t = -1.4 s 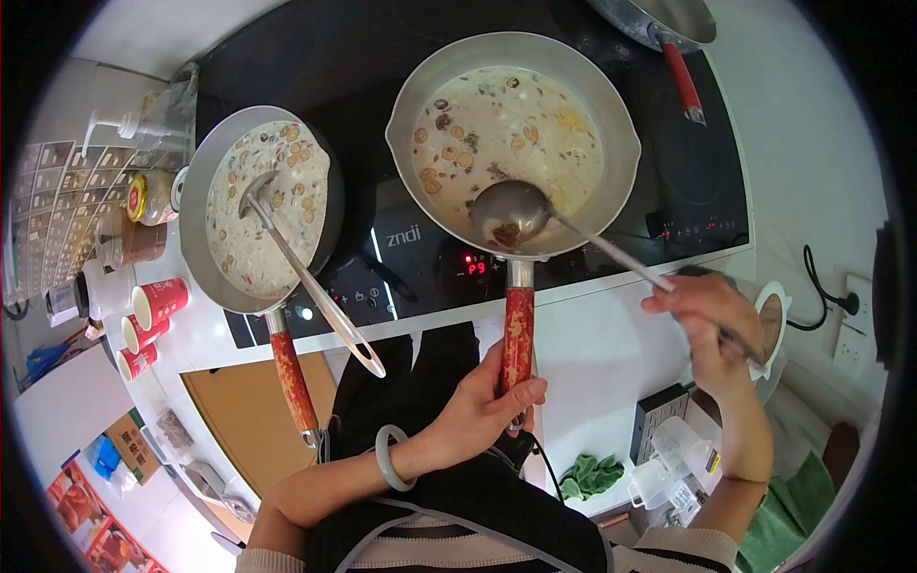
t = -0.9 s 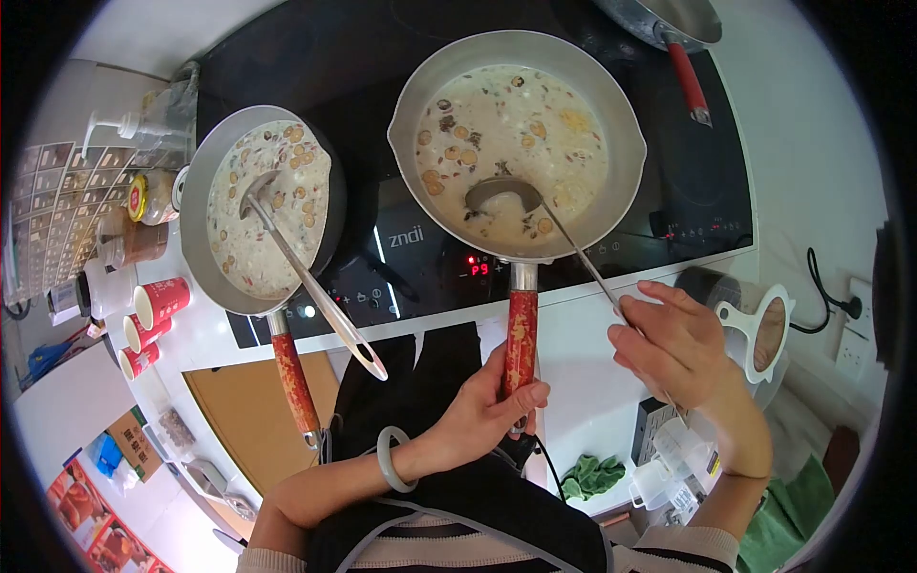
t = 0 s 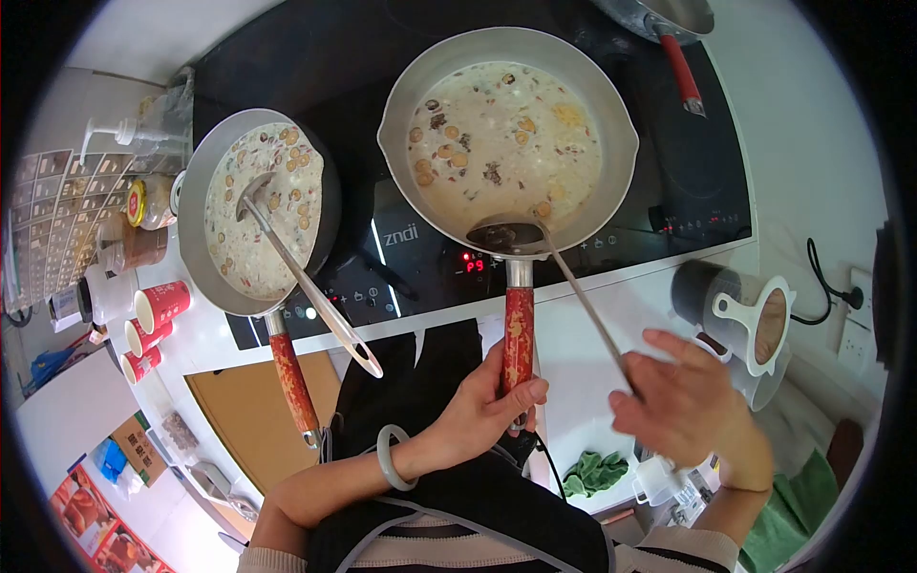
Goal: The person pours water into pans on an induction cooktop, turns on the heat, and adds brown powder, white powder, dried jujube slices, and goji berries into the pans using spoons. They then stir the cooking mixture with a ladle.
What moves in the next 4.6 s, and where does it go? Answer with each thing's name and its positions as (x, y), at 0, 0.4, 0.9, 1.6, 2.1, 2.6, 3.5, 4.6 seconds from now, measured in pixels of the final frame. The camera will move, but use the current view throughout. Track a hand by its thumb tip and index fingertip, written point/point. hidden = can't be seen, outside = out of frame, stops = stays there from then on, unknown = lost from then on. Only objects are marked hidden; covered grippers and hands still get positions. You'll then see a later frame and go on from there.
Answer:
steel ladle with thin handle: (576, 286) (600, 183) (649, 203) (567, 124) (559, 264) (563, 188) (526, 272) (478, 204)
steel ladle with wide flat handle: (302, 278) (302, 278) (302, 278) (302, 278) (302, 278) (302, 278) (302, 278) (248, 261)
left hand: (543, 385)/(536, 352) (545, 384)/(537, 357) (543, 385)/(536, 366) (526, 398)/(521, 338) (527, 400)/(518, 339) (526, 402)/(504, 331) (467, 463)/(460, 385) (210, 389)/(210, 368)
right hand: (628, 410)/(623, 387) (638, 272)/(632, 249) (666, 288)/(670, 255) (607, 228)/(587, 189) (618, 348)/(591, 333) (603, 281)/(580, 254) (583, 351)/(567, 346) (300, 346)/(255, 335)

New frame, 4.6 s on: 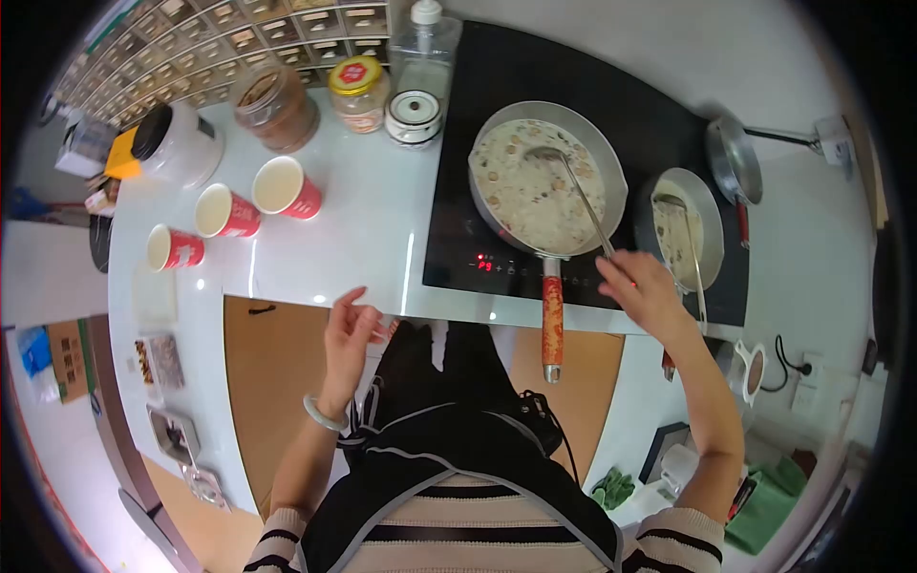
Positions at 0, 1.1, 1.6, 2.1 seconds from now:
steel ladle with wide flat handle: (590, 215) (594, 200) (592, 264) (591, 302)
left hand: (375, 310)/(368, 289) (332, 382)/(334, 368) (360, 452)/(351, 445) outside
right hand: (607, 288)/(602, 264) (644, 246)/(633, 237) (630, 303)/(619, 299) (669, 282)/(661, 251)

